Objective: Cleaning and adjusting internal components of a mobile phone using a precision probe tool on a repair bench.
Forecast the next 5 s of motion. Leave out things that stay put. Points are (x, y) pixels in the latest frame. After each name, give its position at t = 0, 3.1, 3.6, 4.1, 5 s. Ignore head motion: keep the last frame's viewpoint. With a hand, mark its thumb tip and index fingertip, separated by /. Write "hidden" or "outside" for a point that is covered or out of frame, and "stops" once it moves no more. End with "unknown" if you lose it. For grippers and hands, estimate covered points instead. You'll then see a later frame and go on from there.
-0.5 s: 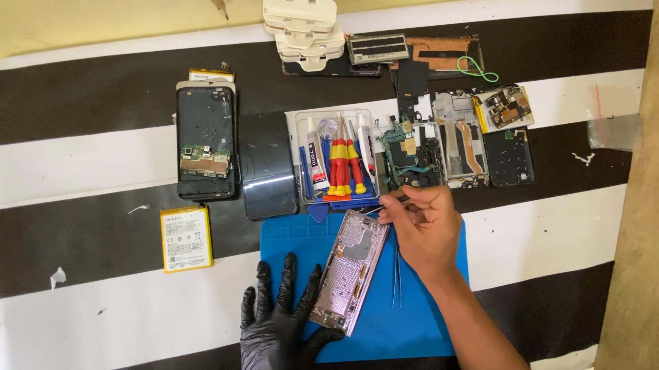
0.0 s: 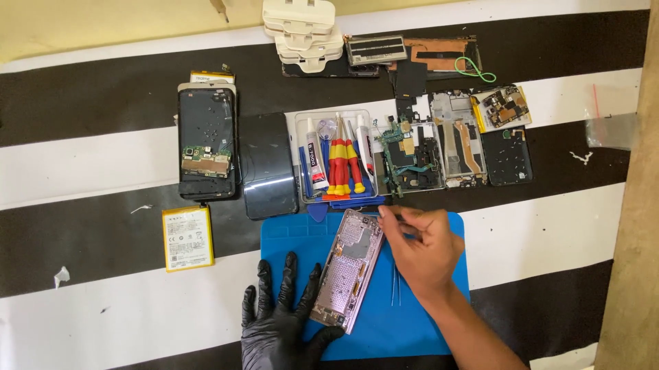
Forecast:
black-handled precision probe: (402, 222) (388, 229) (389, 229) (387, 228) (380, 231)
right hand: (386, 216)/(406, 219) (378, 226)/(379, 230) (373, 231)/(383, 233) (374, 227)/(387, 238) (370, 229)/(383, 238)

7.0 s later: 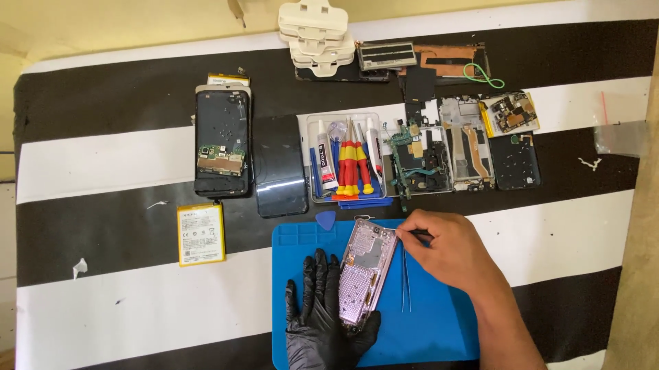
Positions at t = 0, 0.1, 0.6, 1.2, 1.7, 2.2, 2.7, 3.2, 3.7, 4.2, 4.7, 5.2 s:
black-handled precision probe: (416, 234) (416, 236) (411, 242) (415, 233) (414, 233) (410, 233) (409, 236) (410, 235) (411, 233) (396, 232) (395, 231) (389, 228)
right hand: (399, 236)/(399, 237) (400, 237)/(402, 239) (399, 239)/(405, 246) (396, 235)/(406, 247) (395, 232)/(406, 245) (390, 230)/(403, 247) (390, 236)/(401, 246) (391, 228)/(407, 247) (391, 230)/(401, 246) (378, 230)/(392, 243) (379, 229)/(391, 242) (371, 227)/(384, 240)

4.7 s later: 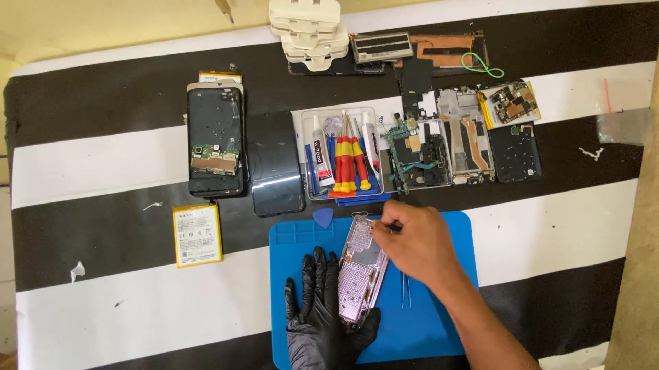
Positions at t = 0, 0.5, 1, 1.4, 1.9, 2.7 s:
black-handled precision probe: (392, 227) (386, 224) (384, 225) (389, 226) (376, 222) (421, 243)
left hand: (379, 307)/(332, 256) (379, 306)/(334, 256) (379, 307)/(332, 256) (379, 307)/(333, 256) (379, 308)/(332, 256) (367, 328)/(323, 261)
right hand: (376, 225)/(389, 238) (368, 223)/(381, 237) (364, 222)/(381, 237) (368, 222)/(382, 237) (360, 217)/(373, 234) (408, 245)/(401, 234)

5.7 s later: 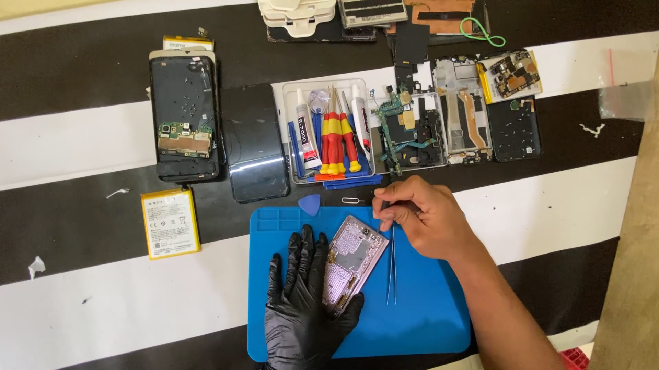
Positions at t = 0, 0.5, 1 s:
black-handled precision probe: (395, 209) (390, 211) (377, 207)
right hand: (383, 207)/(376, 195) (383, 205)/(373, 202) (371, 205)/(363, 198)

